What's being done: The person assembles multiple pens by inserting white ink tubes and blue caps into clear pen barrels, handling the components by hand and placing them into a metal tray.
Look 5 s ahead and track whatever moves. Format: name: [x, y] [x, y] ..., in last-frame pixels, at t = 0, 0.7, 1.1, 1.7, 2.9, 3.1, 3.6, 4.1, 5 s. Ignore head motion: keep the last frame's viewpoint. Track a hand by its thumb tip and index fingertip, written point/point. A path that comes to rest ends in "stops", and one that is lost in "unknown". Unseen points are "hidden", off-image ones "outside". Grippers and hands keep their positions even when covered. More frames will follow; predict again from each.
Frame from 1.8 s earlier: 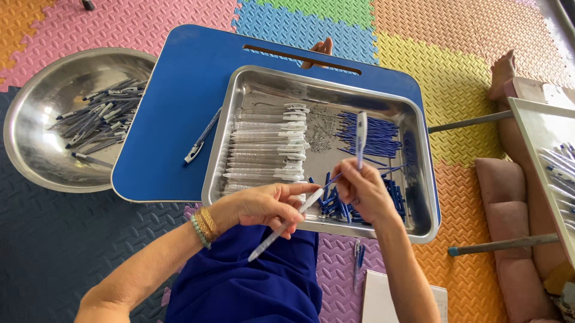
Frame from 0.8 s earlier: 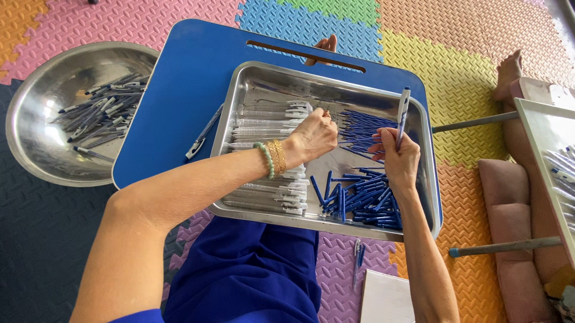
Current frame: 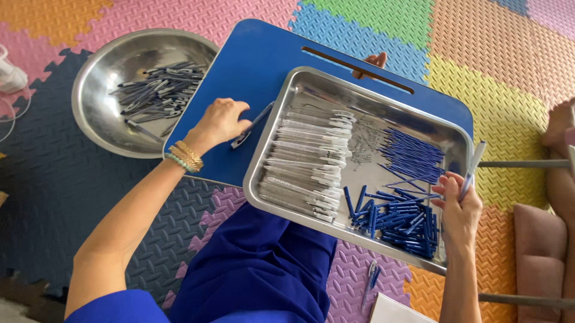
clear pen with white clip and blue button: [470, 175] [384, 179] [378, 170] [414, 198] [363, 233] [418, 191] [389, 157] [440, 162] [436, 165]
clear pen with white clip: [253, 125] [290, 152] [329, 214] [336, 203] [323, 198] [324, 201] [323, 209] [322, 211] [321, 188]
blue pen plunger cap: hidden hidden hidden [360, 165] [348, 158] [357, 169] [362, 181] [394, 180] hidden
left hand: [250, 122]/[249, 107] [313, 162]/[309, 153] [341, 200]/[348, 203] [341, 203]/[352, 187] [337, 197]/[344, 179] [335, 203]/[344, 184] [337, 211]/[348, 194] [334, 213]/[345, 198] [333, 195]/[346, 185]
right hand: [452, 179]/[447, 175] [370, 180]/[349, 170] [362, 177]/[353, 168] [401, 185]/[381, 192] [334, 195]/[333, 198] [388, 172]/[370, 176] [372, 168]/[364, 179] [423, 167]/[415, 172] [417, 174]/[408, 178]

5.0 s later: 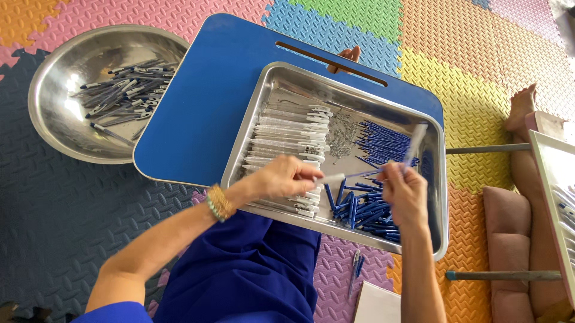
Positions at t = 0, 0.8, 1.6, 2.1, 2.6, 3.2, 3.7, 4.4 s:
clear pen with white clip and blue button: [410, 155] [413, 150] [426, 151] [443, 172] [434, 173] [431, 176] [449, 184] [378, 192]
clear pen with white clip: [301, 184] [290, 155] hidden hidden hidden hidden hidden hidden
clear pen with white clip: hidden hidden hidden hidden [238, 74] [226, 115] [185, 114] [294, 183]
thin blue ink refill: [364, 173] [370, 161] [393, 171] hidden hidden hidden hidden hidden
blue pen plunger cap: hidden hidden hidden hidden hidden hidden [218, 107] [326, 145]
left hand: [314, 191]/[326, 180] [300, 158]/[307, 162] [315, 168]/[319, 162] [247, 150]/[263, 124] [258, 121]/[265, 97] [212, 128]/[231, 125] [197, 115]/[195, 108] [298, 168]/[313, 165]
right hand: [393, 164]/[384, 169] [395, 158]/[390, 155] [415, 155]/[420, 153] [426, 177]/[422, 177] [418, 176]/[415, 175] [415, 179]/[411, 181] [442, 180]/[420, 185] [335, 179]/[342, 177]

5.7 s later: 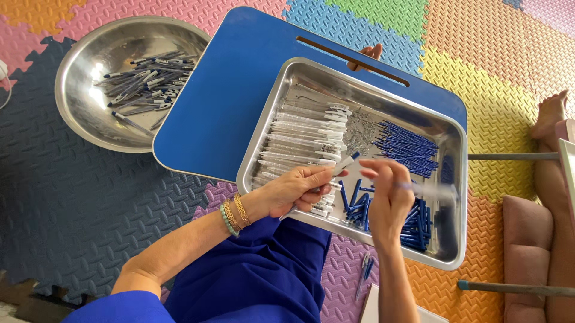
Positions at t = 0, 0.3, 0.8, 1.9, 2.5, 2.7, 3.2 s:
clear pen with white clip and blue button: [413, 189] [397, 155] [436, 160] [418, 165] [443, 152] [448, 152] [433, 161]
clear pen with white clip: [319, 185] [319, 195] [318, 197] [350, 137] [358, 125] [362, 139] [336, 113]
thin blue ink refill: hidden hidden hidden [383, 168] [393, 153] [396, 154] [408, 176]
blue pen plunger cap: [355, 155] [362, 169] [399, 182] hidden hidden hidden hidden
left hand: [332, 171]/[346, 173] [336, 179]/[343, 187] [335, 179]/[348, 183] [354, 138]/[356, 145] [361, 133]/[362, 130] [368, 147]/[371, 144] [346, 122]/[353, 117]
right hand: [384, 165]/[373, 162] [365, 162]/[352, 166] [418, 163]/[404, 175] [392, 169]/[382, 164] [412, 159]/[409, 154] [417, 159]/[413, 154] [427, 171]/[423, 163]

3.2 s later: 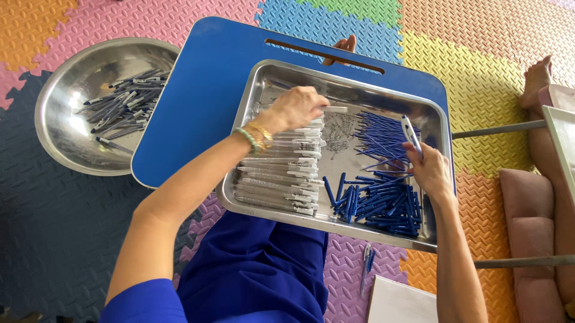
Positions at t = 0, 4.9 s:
left hand: [320, 114]/[328, 109] [216, 127]/[214, 112]

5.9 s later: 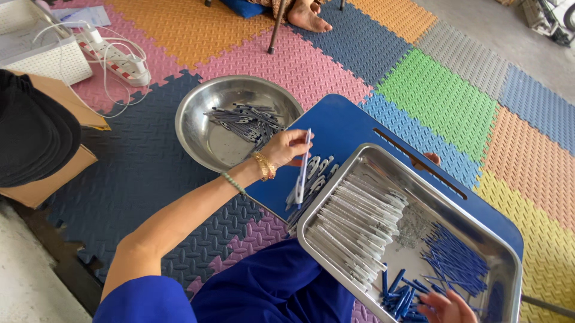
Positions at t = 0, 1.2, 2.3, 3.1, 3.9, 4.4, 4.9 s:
clear pen with white clip and blue button: hidden [461, 289] [434, 276] [453, 250] [468, 230] [494, 259] [440, 291]
clear pen with white clip: [304, 168] [363, 233] [365, 241] [367, 244] [361, 250] [351, 248] [349, 248]
blue pen plunger cap: hidden [399, 209] [399, 215] [410, 232] [416, 234] [440, 259] hidden
left hand: [309, 148]/[313, 138] [370, 237]/[381, 233] [378, 246]/[388, 231] [378, 249]/[390, 244] [379, 246]/[395, 241] [372, 239]/[391, 230] [371, 237]/[385, 229]
right hand: [445, 311]/[441, 289] [427, 250]/[404, 252] [384, 235]/[389, 238] [425, 237]/[412, 228] [443, 222]/[426, 232] [467, 250]/[455, 252] [428, 299]/[426, 300]

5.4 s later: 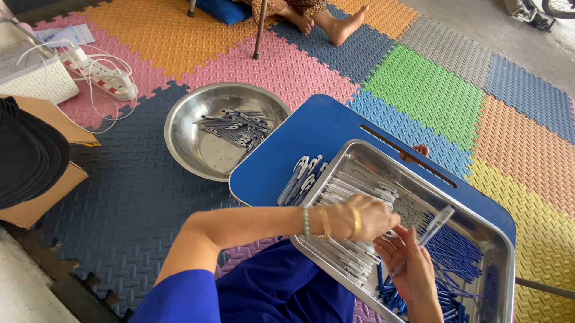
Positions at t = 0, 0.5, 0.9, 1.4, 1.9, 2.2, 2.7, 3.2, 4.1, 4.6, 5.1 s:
clear pen with white clip and blue button: [424, 238] [420, 240] [449, 254] [470, 267] [468, 261] [504, 274] [505, 279] [499, 279] [443, 267] [424, 253] [403, 272]
clear pen with white clip: [377, 224] [387, 209] [363, 195] [336, 208] hidden hidden hidden hidden hidden hidden hidden
clear pen with white clip: hidden hidden hidden hidden hidden hidden hidden [290, 181] [348, 211] [352, 229] [350, 235]
thin blue ink refill: hidden hidden [404, 238] [412, 245] [404, 248] [441, 269] hidden hidden hidden hidden hidden
left hand: [380, 230]/[382, 226] [392, 239]/[390, 230] [379, 212]/[386, 214] [354, 223]/[352, 215] [383, 242]/[387, 234] [392, 237]/[391, 235] [322, 162]/[325, 154] [303, 175]/[298, 164] [351, 213]/[363, 195] [361, 234]/[372, 212] [364, 237]/[369, 221]
right hand: [411, 230]/[390, 224] [400, 237]/[391, 232] [421, 250]/[415, 247] [439, 261]/[434, 258] [432, 260]/[429, 257] [471, 269]/[468, 267] [483, 277]/[480, 271] [478, 274]/[471, 271] [392, 241]/[392, 238] [375, 226]/[381, 226] [365, 231]/[367, 233]

